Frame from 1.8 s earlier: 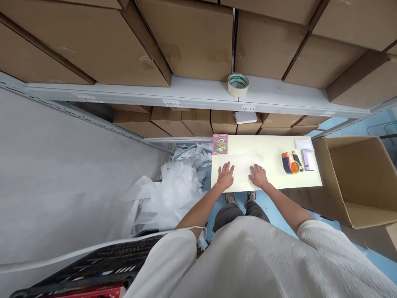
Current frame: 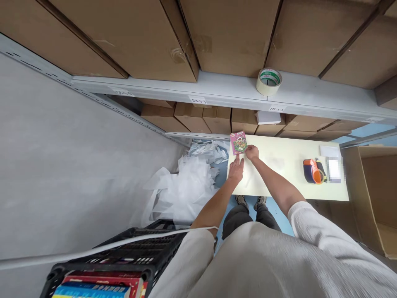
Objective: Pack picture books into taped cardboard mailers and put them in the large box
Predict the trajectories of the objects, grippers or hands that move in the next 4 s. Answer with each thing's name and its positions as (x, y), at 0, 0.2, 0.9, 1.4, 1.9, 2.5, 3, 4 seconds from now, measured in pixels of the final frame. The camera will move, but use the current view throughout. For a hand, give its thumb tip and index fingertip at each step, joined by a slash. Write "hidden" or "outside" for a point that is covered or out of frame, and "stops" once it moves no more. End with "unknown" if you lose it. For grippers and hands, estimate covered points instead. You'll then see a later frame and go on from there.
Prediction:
pink picture book: (239, 142) (252, 143) (268, 169) (267, 170) (267, 171) (265, 171) stops
left hand: (241, 171)/(243, 158) (240, 171)/(243, 160) (260, 180)/(264, 169) (259, 182)/(263, 171) (258, 184)/(264, 171) (258, 182)/(263, 172) (257, 181)/(261, 171) (261, 183)/(267, 175)
right hand: (246, 150)/(246, 148) (258, 152)/(257, 150) (276, 179)/(273, 176) (280, 177)/(279, 172) (277, 173)/(280, 171) (272, 175)/(270, 173) (270, 174)/(273, 172) (270, 173)/(266, 173)

